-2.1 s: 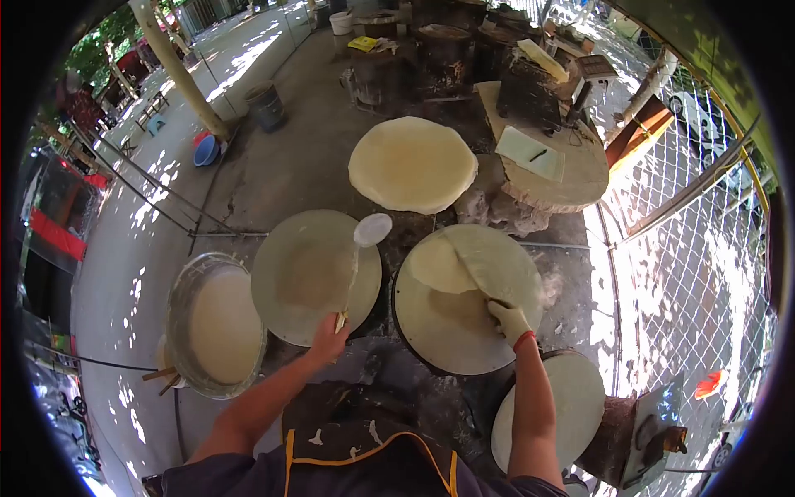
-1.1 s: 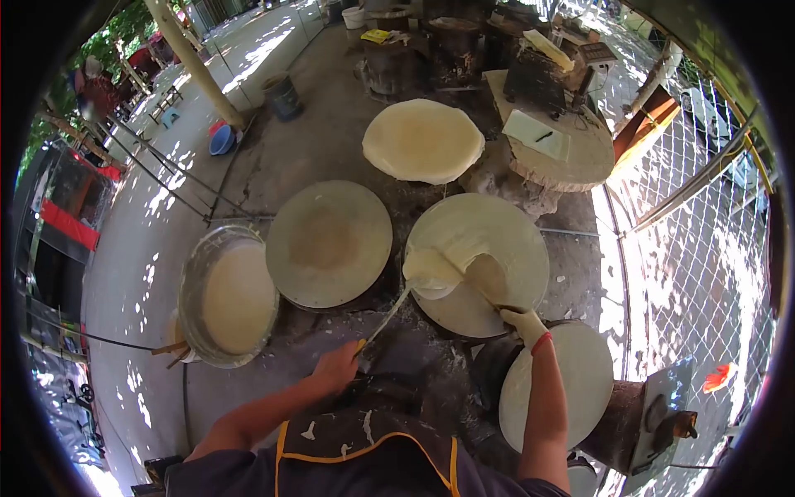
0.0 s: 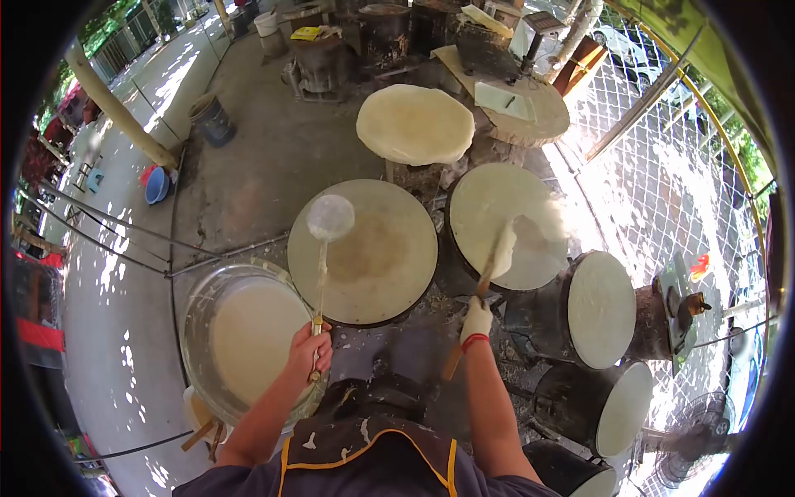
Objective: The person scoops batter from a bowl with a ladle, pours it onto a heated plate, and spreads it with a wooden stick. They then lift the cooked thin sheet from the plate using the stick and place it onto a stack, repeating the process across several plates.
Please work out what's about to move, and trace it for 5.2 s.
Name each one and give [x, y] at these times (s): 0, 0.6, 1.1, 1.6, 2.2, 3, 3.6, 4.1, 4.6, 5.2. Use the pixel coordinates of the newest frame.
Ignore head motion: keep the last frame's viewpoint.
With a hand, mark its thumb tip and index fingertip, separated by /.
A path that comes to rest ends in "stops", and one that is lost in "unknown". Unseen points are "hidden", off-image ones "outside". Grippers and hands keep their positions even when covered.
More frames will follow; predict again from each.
long-handled metal ladle: [323, 267] [394, 300] [504, 328] [505, 310] [489, 305] [512, 286] [534, 260] [466, 276] [372, 230] [306, 224]
flat wooden spreading stick: [482, 290] [486, 308] [556, 292] [572, 261] [564, 286] [553, 265] [572, 279] [542, 281] [432, 275] [389, 256]
left hand: [325, 336]/[329, 326] [406, 374]/[402, 362] [501, 394]/[498, 383] [500, 377]/[496, 369] [485, 356]/[482, 349] [511, 328]/[506, 331] [524, 320]/[522, 314] [479, 337]/[472, 342] [365, 274]/[358, 265] [295, 264]/[294, 243]
right hand: [476, 296]/[473, 296] [490, 335]/[485, 332] [556, 310]/[553, 309] [568, 278]/[570, 271] [564, 290]/[561, 282] [559, 277]/[552, 270] [567, 298]/[562, 292] [543, 297]/[538, 295] [432, 297]/[437, 286] [391, 267]/[393, 265]

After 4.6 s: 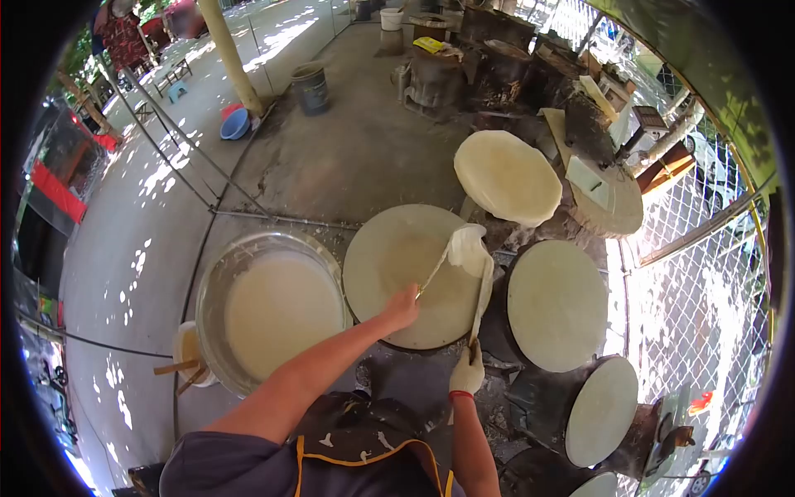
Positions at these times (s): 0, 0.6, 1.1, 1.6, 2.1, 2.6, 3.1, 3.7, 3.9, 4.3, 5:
long-handled metal ladle: [440, 263] [382, 232] [360, 237] [343, 259] [300, 272] [267, 320] [277, 355] [272, 373] [255, 372] [217, 372] [229, 380]
flat wooden spreading stick: [476, 327] [446, 294] [439, 286] [421, 281] [445, 263] [421, 292] [465, 288] [444, 326] [433, 357] [355, 365] [396, 369]
left hand: [417, 301]/[414, 290] [355, 264]/[362, 244] [316, 267]/[334, 248] [294, 301]/[312, 280] [293, 333]/[288, 314] [297, 369]/[293, 359] [310, 399]/[306, 390] [292, 415]/[292, 406] [264, 414]/[267, 404] [220, 414]/[226, 405] [233, 423]/[237, 413]
right hand: [467, 346]/[476, 338] [444, 306]/[445, 303] [438, 298]/[443, 292] [431, 292]/[430, 290] [450, 272]/[450, 267] [441, 297]/[439, 298] [474, 289]/[472, 293] [465, 333]/[460, 334] [432, 375]/[428, 372] [341, 368]/[346, 364] [386, 373]/[381, 375]

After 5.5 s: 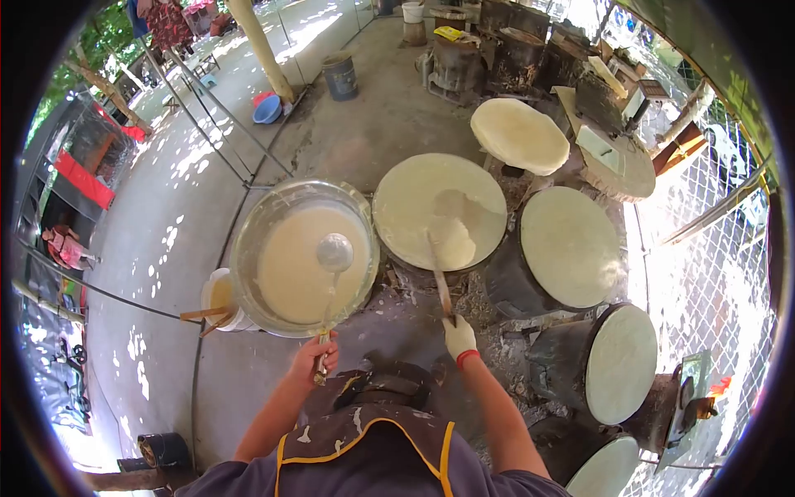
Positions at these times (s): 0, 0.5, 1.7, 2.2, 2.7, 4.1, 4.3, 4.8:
long-handled metal ladle: [332, 293] [371, 297] [382, 277] [392, 288] [404, 242] outside outside outside
flat wooden spreading stick: [445, 298] [482, 288] [478, 251] [488, 228] [435, 272] outside outside outside
left hand: [328, 343]/[333, 335] [371, 347]/[373, 338] [379, 326]/[379, 321] [391, 324]/[393, 325] [411, 277]/[407, 275] outside outside outside
right hand: [449, 313]/[454, 314] [484, 311]/[488, 312] [478, 254]/[480, 248] [484, 241]/[483, 236] [440, 288]/[436, 288] outside outside outside

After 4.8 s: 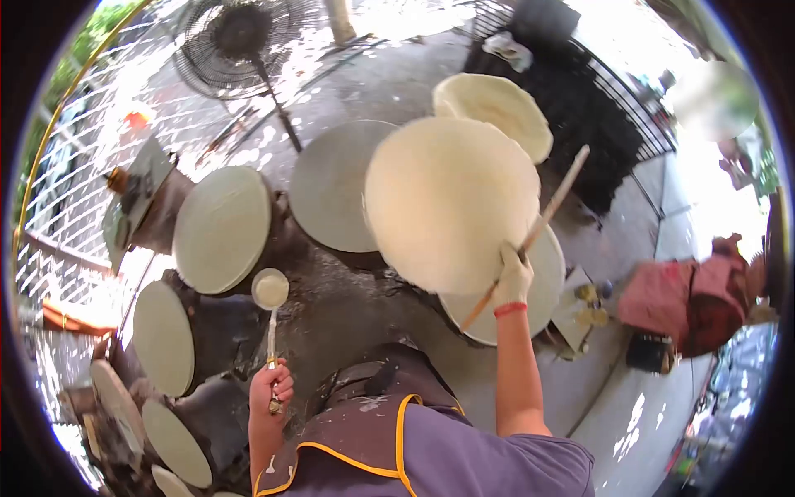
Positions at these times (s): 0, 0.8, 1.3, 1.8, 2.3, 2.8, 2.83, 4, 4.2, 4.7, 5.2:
long-handled metal ladle: [272, 329] [321, 321] [315, 313] [311, 316] [281, 326] [268, 341] [266, 341] [305, 437] [305, 433] [305, 434] [296, 460]
flat wooden spreading stick: [527, 242] [560, 226] [568, 227] [584, 137] [507, 118] [367, 186] [345, 205] [337, 457] [333, 452] [333, 452] [330, 473]
thin round cooked sheet: [451, 205] [503, 269] [513, 264] [533, 234] [505, 80] [478, 101] [478, 101] hidden hidden hidden hidden
thin round cooked sheet: [503, 283] [503, 283] [508, 268] [529, 235] [505, 85] hidden hidden hidden hidden hidden hidden
left hand: [279, 367]/[280, 360] [322, 361]/[324, 355] [316, 350]/[320, 344] [315, 349]/[320, 344] [295, 354]/[297, 350] [287, 369]/[290, 364] [286, 371]/[290, 367] [327, 455]/[333, 450] [324, 450]/[330, 445] [325, 451]/[330, 446] [321, 469]/[324, 464]
right hand: [507, 246]/[508, 244] [561, 239]/[565, 232] [570, 245]/[574, 245] [584, 162]/[592, 165] [514, 118]/[511, 113] [383, 197]/[381, 186] [365, 218]/[361, 203] [362, 266]/[358, 270] [361, 260]/[358, 263] [361, 262]/[359, 264] [302, 423]/[305, 426]

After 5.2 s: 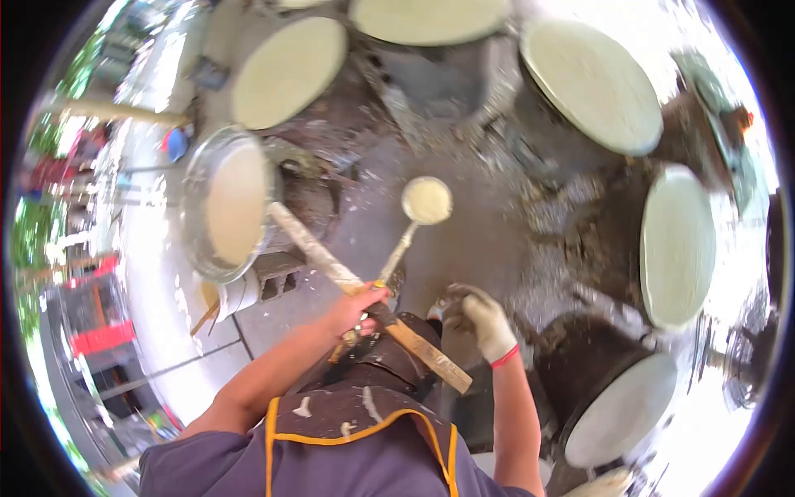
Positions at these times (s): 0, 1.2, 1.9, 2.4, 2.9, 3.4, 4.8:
long-handled metal ladle: [402, 246] [223, 238] [105, 187] [171, 205] [434, 482] outside outside
flat wooden spreading stick: [370, 302] [228, 225] [130, 174] [264, 230] [419, 464] outside [449, 489]
left hand: [381, 291]/[387, 296] [230, 252]/[231, 255] [115, 206]/[116, 210] [176, 232]/[169, 238] [389, 473]/[384, 469] outside outside
right hand: [467, 300]/[455, 289] [228, 222]/[234, 227] [129, 179]/[135, 178] [263, 255]/[272, 228] [396, 477]/[418, 470] outside [446, 488]/[448, 486]

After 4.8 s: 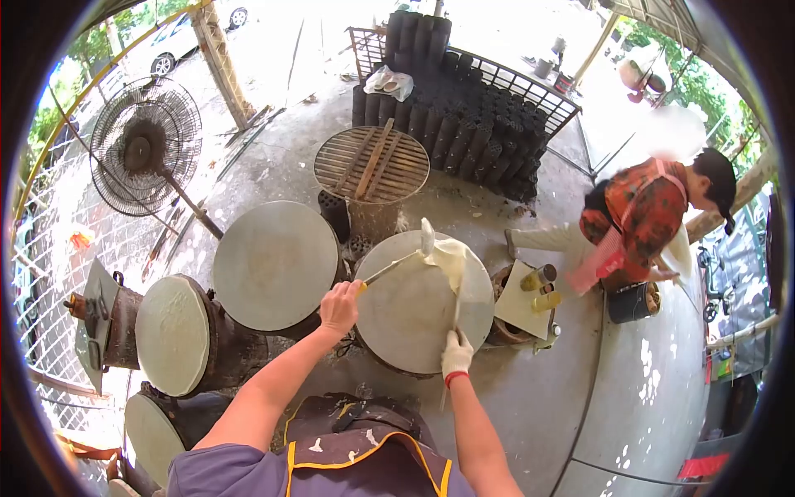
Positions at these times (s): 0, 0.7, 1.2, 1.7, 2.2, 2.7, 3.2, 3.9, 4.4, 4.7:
long-handled metal ladle: [397, 262] [355, 235] [311, 288] [313, 339] [312, 379] [335, 406] [335, 419] [249, 448] [273, 453] [311, 462]
flat wooden spreading stick: [455, 326] [456, 307] [451, 291] [426, 321] [460, 324] [479, 287] [467, 349] [363, 388] [404, 397] [417, 395]
left hand: [354, 295]/[360, 283] [330, 299]/[325, 283] [325, 345]/[323, 337] [338, 385]/[339, 377] [338, 415]/[340, 408] [365, 438]/[362, 430] [354, 453]/[356, 445] [256, 478]/[264, 475] [277, 484]/[286, 481] [317, 492]/[327, 487]
right hand: [453, 332]/[455, 327] [458, 322]/[458, 317] [460, 298]/[455, 295] [448, 326]/[442, 327] [478, 323]/[476, 328] [481, 298]/[476, 300] [482, 353]/[474, 352] [356, 393]/[363, 388] [397, 401]/[397, 400] [415, 405]/[415, 401]

